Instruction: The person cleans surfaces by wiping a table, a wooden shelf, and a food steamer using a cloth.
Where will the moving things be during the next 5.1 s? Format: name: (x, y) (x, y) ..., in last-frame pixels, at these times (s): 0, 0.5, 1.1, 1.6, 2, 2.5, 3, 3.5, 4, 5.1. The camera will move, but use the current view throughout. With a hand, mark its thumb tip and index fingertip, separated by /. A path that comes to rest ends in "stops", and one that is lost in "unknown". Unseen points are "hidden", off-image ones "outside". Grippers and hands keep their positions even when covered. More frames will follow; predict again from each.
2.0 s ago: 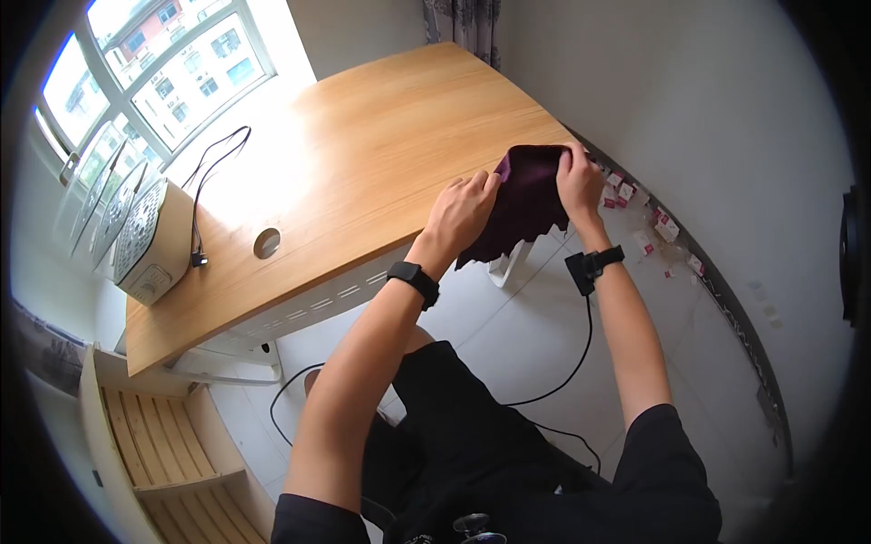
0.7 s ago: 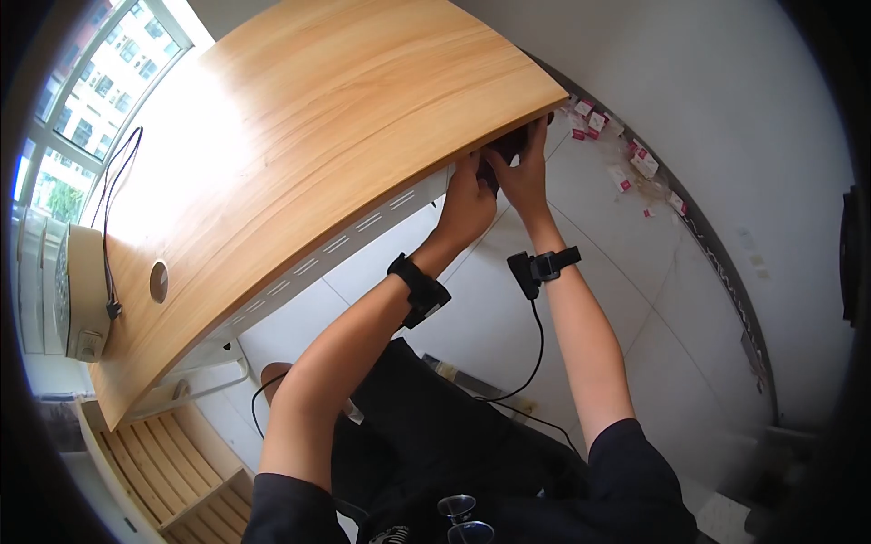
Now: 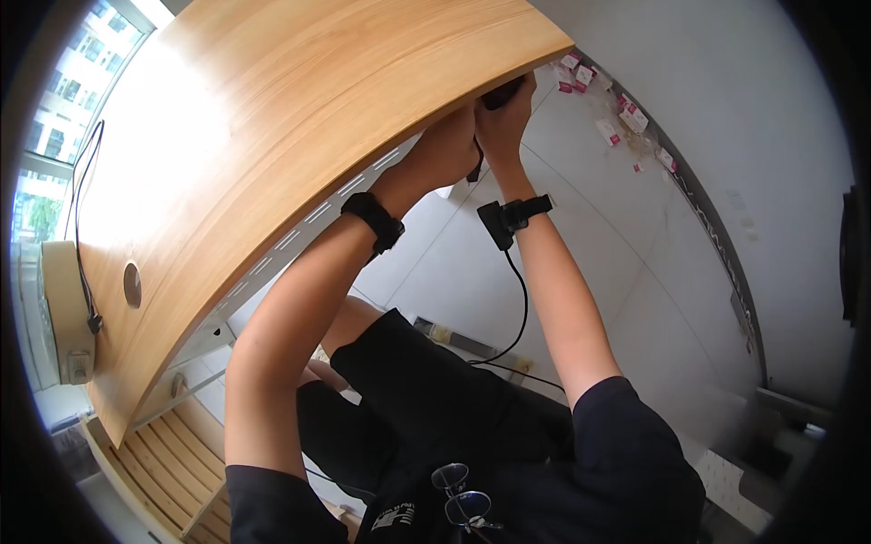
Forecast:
dark purple cloth: (498, 97) (501, 103) (495, 123) (493, 134) (491, 146) (487, 152) (470, 141) (443, 146) (275, 216) (155, 348)
left hand: (472, 135)/(482, 96) (476, 153)/(477, 107) (470, 165)/(479, 122) (473, 166)/(481, 135) (471, 179)/(479, 143) (469, 180)/(478, 150) (452, 171)/(455, 163) (415, 161)/(409, 162) (182, 246)/(192, 233) (116, 408)/(115, 395)
right hand: (468, 84)/(520, 59) (472, 95)/(531, 81) (477, 113)/(525, 99) (476, 127)/(520, 114) (477, 138)/(513, 126) (473, 144)/(507, 134) (464, 136)/(485, 112) (459, 144)/(453, 133) (354, 185)/(333, 149) (202, 230)/(192, 223)

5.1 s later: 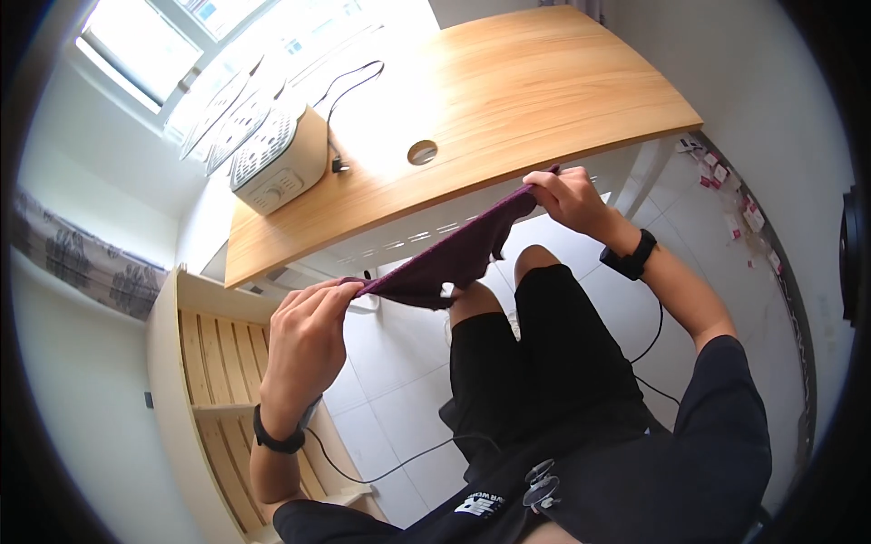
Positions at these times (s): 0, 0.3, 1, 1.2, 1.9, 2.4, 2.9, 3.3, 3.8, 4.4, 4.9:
dark purple cloth: (452, 258) (497, 209) (494, 169) (494, 177) (515, 169) (616, 144) (622, 129) (593, 131) (516, 152) (434, 176) (435, 180)
left hand: (340, 298)/(355, 284) (375, 212)/(392, 213) (475, 157)/(450, 134) (470, 136)/(442, 121) (493, 157)/(475, 134) (605, 131)/(589, 107) (611, 119)/(589, 93) (572, 115)/(551, 97) (488, 140)/(458, 125) (402, 167)/(376, 153) (403, 172)/(381, 157)
right hand: (529, 189)/(529, 178) (557, 133)/(560, 126) (496, 138)/(504, 111) (491, 123)/(494, 102) (504, 140)/(506, 119) (613, 110)/(611, 92) (624, 100)/(620, 85) (605, 115)/(611, 94) (523, 124)/(526, 101) (438, 148)/(438, 124) (447, 137)/(448, 127)

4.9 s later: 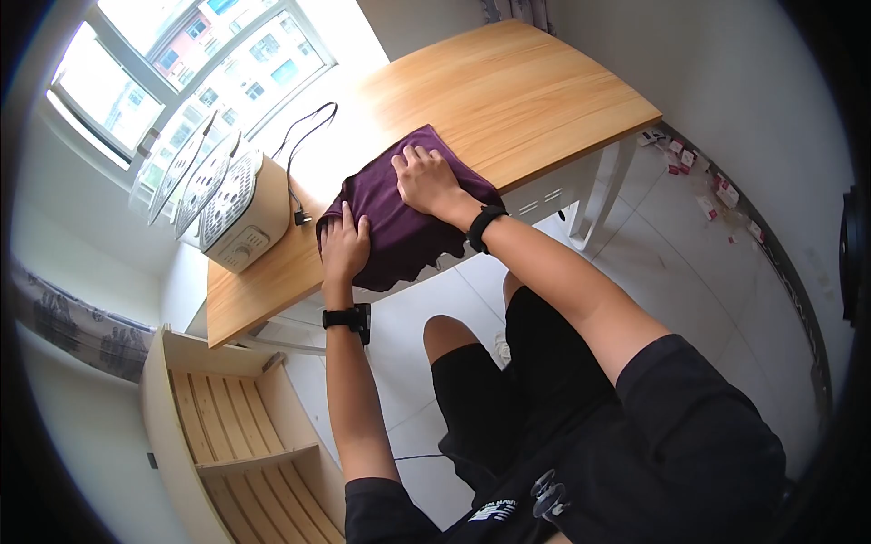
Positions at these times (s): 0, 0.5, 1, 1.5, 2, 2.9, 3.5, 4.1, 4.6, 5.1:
dark purple cloth: (396, 220) (405, 223) (399, 217) (408, 227) (406, 238) (586, 152) (580, 134) (521, 161) (415, 217) (344, 259)
left hand: (364, 217)/(341, 204) (378, 233)/(361, 220) (370, 191)/(346, 181) (381, 226)/(363, 207) (382, 228)/(366, 210) (588, 153)/(563, 119) (560, 122)/(530, 105) (491, 149)/(464, 135) (375, 206)/(350, 192) (315, 261)/(295, 242)
right hand: (402, 176)/(402, 165) (401, 178)/(403, 174) (405, 173)/(407, 165) (395, 188)/(398, 172) (393, 232)/(391, 196) (583, 114)/(579, 96) (594, 95)/(600, 82) (518, 132)/(523, 116) (408, 181)/(413, 160) (344, 258)/(339, 227)

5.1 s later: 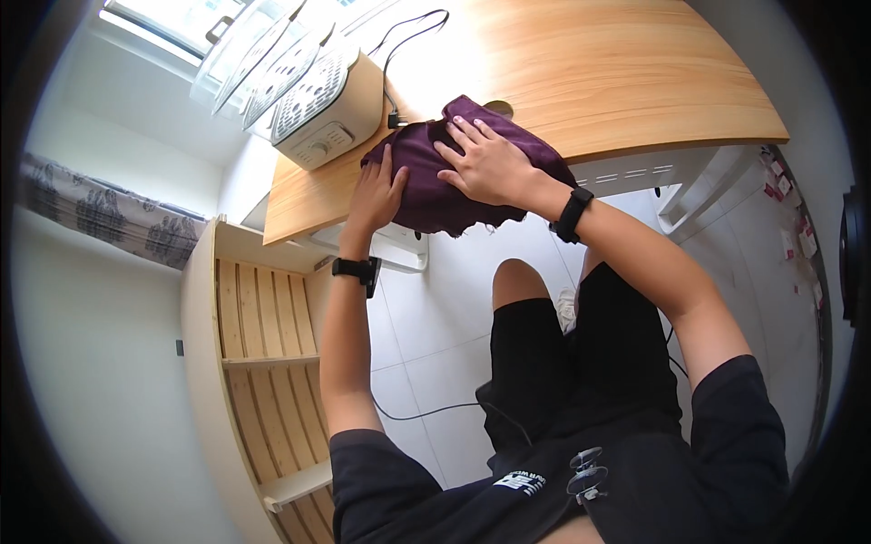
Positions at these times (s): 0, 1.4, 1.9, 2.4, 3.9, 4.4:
dark purple cloth: (438, 177) (425, 189) (370, 208) (336, 215) (310, 226) (308, 223)
left hand: (403, 172)/(383, 147) (402, 163)/(386, 143) (340, 198)/(322, 182) (312, 209)/(298, 196) (285, 219)/(278, 206) (295, 216)/(286, 203)
right hand: (441, 176)/(441, 140) (426, 203)/(406, 156) (405, 214)/(372, 177) (346, 211)/(326, 197) (308, 221)/(294, 209) (305, 223)/(293, 210)

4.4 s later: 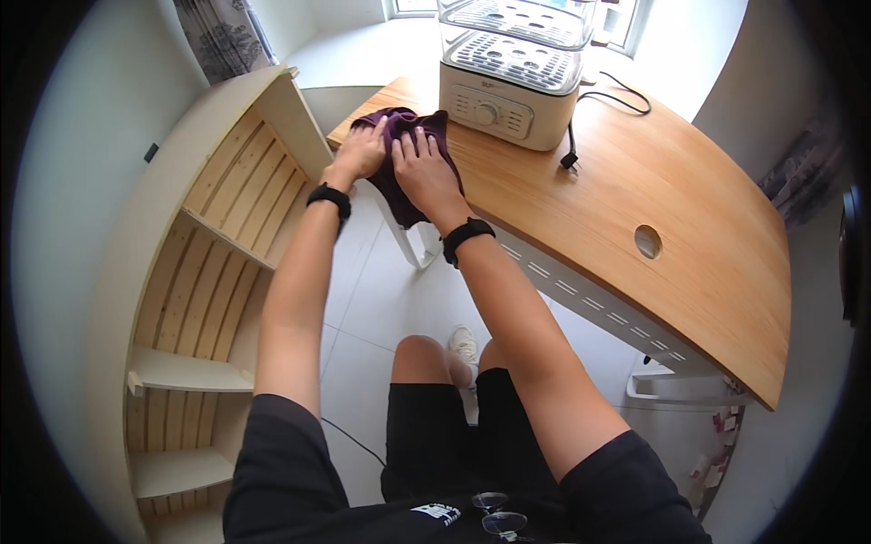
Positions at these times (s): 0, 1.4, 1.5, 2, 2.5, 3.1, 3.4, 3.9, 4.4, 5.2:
dark purple cloth: (395, 160) (437, 181) (435, 182) (419, 166) (429, 173) (462, 195) (488, 205) (661, 314) (673, 317) (630, 282)
left hand: (383, 141)/(383, 119) (426, 131)/(408, 111) (425, 130)/(410, 108) (397, 116)/(399, 98) (413, 141)/(411, 119) (436, 183)/(434, 150) (468, 209)/(475, 177) (656, 308)/(666, 274) (683, 299)/(684, 261) (643, 238)/(640, 204)
right hand: (402, 162)/(400, 138) (456, 201)/(452, 150) (454, 198)/(451, 148) (448, 198)/(448, 150) (438, 184)/(441, 149) (450, 183)/(449, 158) (479, 219)/(482, 187) (671, 324)/(686, 296) (688, 306)/(700, 285) (644, 251)/(653, 224)

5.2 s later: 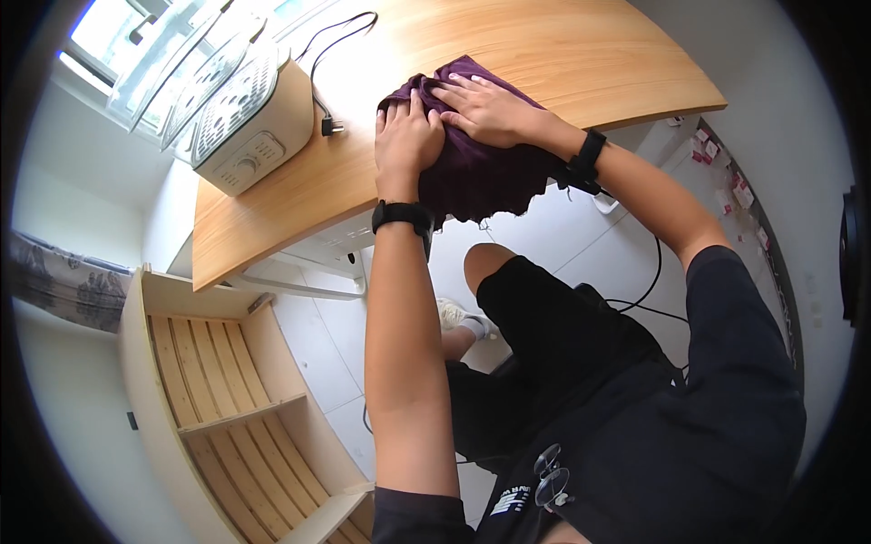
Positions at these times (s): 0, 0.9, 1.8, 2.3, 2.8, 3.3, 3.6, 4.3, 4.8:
dark purple cloth: (465, 150) (473, 157) (460, 153) (479, 165) (477, 153) (477, 155) (485, 163) (464, 151) (471, 148)
left hand: (434, 110)/(411, 91) (450, 156)/(417, 131) (440, 137)/(413, 112) (459, 163)/(445, 140) (450, 113)/(430, 92) (456, 131)/(430, 108) (471, 166)/(449, 134) (442, 112)/(417, 91) (442, 124)/(427, 100)
right hand: (443, 118)/(436, 91) (444, 138)/(435, 116) (452, 121)/(460, 93) (468, 133)/(458, 109) (460, 106)/(454, 83) (462, 118)/(457, 105) (470, 141)/(464, 122) (472, 119)/(473, 99) (482, 117)/(479, 104)

